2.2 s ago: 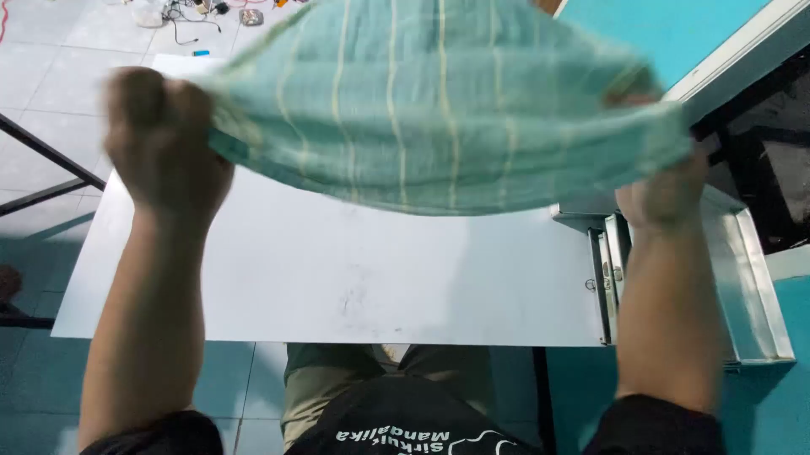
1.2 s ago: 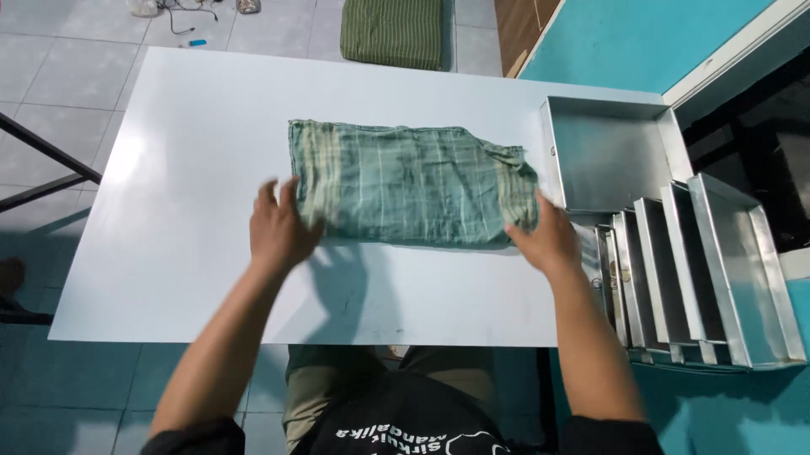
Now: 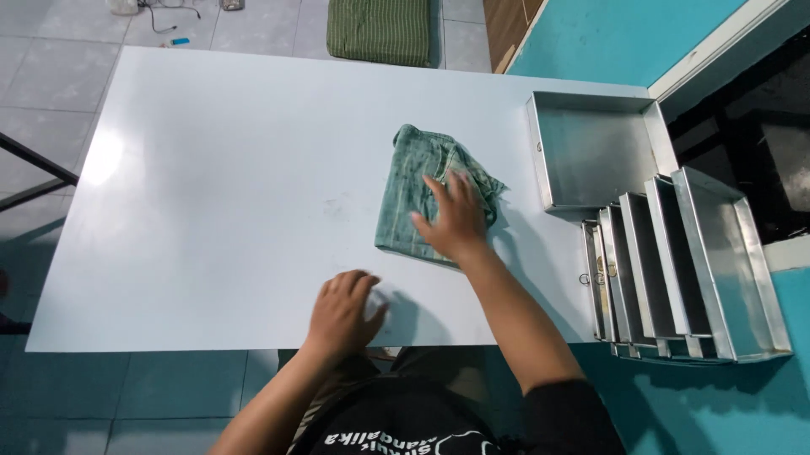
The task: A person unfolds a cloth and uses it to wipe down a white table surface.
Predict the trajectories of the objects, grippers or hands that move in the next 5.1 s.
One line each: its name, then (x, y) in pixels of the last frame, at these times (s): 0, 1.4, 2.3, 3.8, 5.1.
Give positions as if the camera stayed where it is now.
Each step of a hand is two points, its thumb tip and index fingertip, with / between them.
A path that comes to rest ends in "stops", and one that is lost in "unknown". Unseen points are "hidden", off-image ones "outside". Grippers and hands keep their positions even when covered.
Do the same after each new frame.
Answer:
green striped cloth: (434, 195) (424, 253) (401, 171) (472, 180) (434, 190)
left hand: (383, 308)/(378, 281) (325, 299)/(315, 294) stops
right hand: (417, 215)/(427, 175) (418, 261)/(401, 237) (368, 178)/(368, 145) (439, 179)/(448, 150) (395, 188)/(408, 155)

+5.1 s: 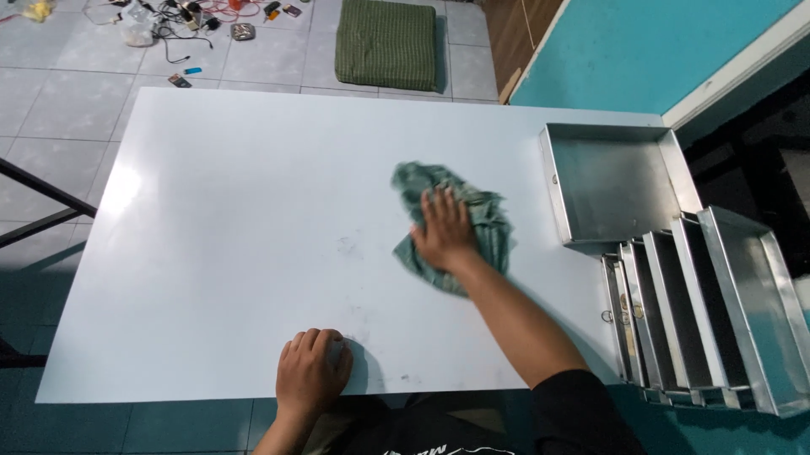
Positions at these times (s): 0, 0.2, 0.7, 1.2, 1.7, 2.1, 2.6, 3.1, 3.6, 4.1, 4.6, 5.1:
green striped cloth: (452, 229) (448, 274) (474, 196) (465, 248) (466, 149) (366, 187) (468, 170) (346, 208) (453, 191) (382, 205) (439, 192) (479, 245)
right hand: (413, 226)/(426, 193) (407, 280)/(417, 240) (434, 187)/(462, 162) (426, 251)/(439, 213) (425, 141)/(453, 118) (324, 200)/(329, 160) (429, 170)/(444, 140) (301, 220)/(310, 178) (415, 187)/(429, 159) (338, 208)/(358, 173) (397, 195)/(408, 161) (439, 249)/(452, 211)

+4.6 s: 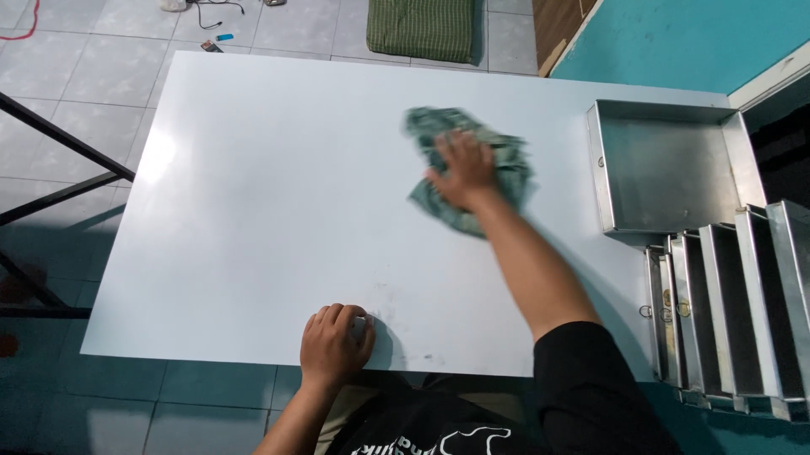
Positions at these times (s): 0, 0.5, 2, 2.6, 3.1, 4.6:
green striped cloth: (471, 169) (512, 227) (559, 258) (519, 297) (588, 291) (565, 289)
right hand: (427, 171)/(440, 136) (468, 229)/(484, 190) (519, 250)/(537, 217) (482, 298)/(490, 257) (548, 281)/(574, 249) (518, 292)/(533, 250)

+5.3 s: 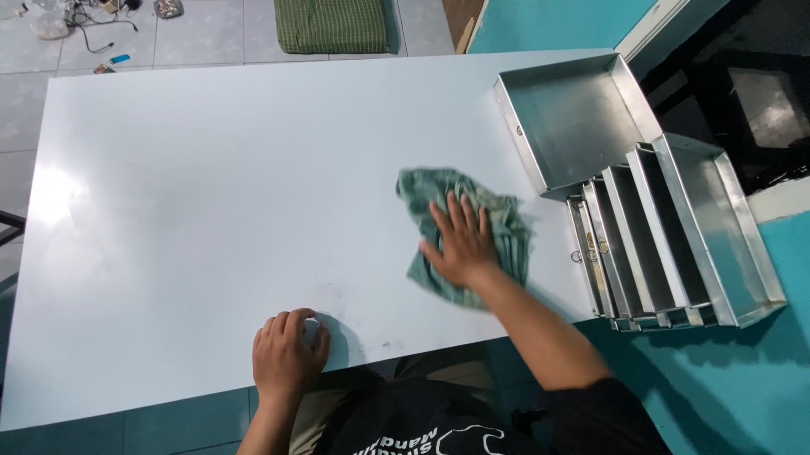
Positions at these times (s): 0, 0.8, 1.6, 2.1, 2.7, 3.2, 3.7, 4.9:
green striped cloth: (466, 236) (453, 175) (453, 235) (446, 222) (479, 224) (421, 240) (453, 238) (427, 262)
right hand: (421, 243)/(433, 203) (409, 178)/(424, 143) (411, 246)/(419, 203) (399, 231)/(414, 190) (437, 234)/(445, 193) (374, 254)/(386, 206) (416, 251)/(415, 211) (389, 288)/(383, 241)

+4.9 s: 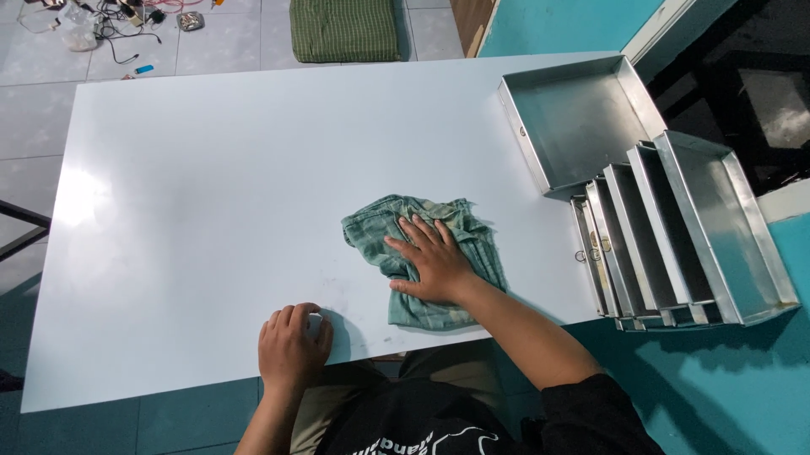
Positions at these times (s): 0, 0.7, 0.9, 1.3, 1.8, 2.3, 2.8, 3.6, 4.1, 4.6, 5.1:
green striped cloth: (429, 259) (447, 226) (417, 279) (448, 222) (437, 244) (437, 254) (399, 283) (428, 247) (476, 222) (390, 265) (485, 250)
right hand: (392, 284)/(386, 238) (399, 237)/(414, 194) (376, 309)/(373, 257) (409, 234)/(412, 194) (396, 261)/(402, 215) (398, 275)/(399, 226) (362, 320)/(353, 263) (384, 269)/(389, 217) (434, 231)/(445, 190) (349, 299)/(346, 245) (441, 269)/(455, 224)

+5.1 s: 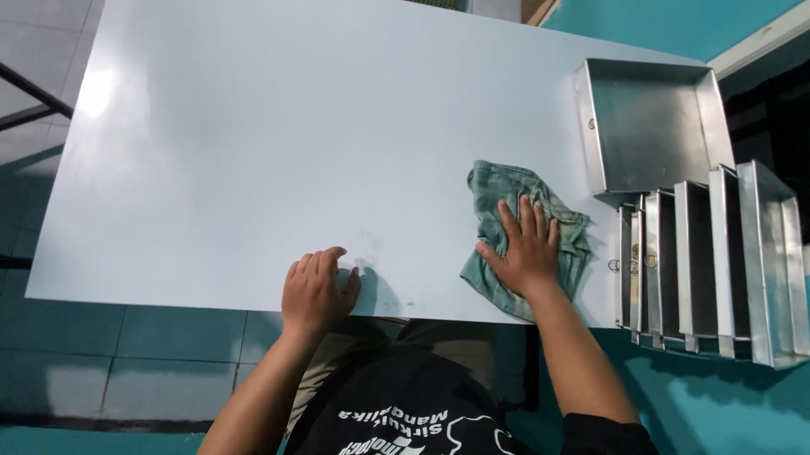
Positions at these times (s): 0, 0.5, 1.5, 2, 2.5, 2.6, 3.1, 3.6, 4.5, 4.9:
green striped cloth: (526, 238) (432, 251) (471, 251) (485, 247) (509, 144) (492, 127) (370, 161) (493, 137) (292, 31) (289, 108)
left hand: (353, 272)/(342, 256) (354, 274)/(345, 257) (360, 274)/(352, 256) (536, 293)/(529, 237) (550, 183)/(545, 137) (533, 158)/(525, 111) (417, 186)/(396, 138) (525, 176)/(529, 133) (350, 49)/(315, 15) (346, 128)/(308, 90)
right hand: (477, 246)/(501, 204) (387, 281)/(392, 228) (441, 267)/(442, 228) (560, 286)/(552, 297) (545, 285)/(540, 299) (545, 285)/(540, 300) (510, 281)/(517, 279) stops

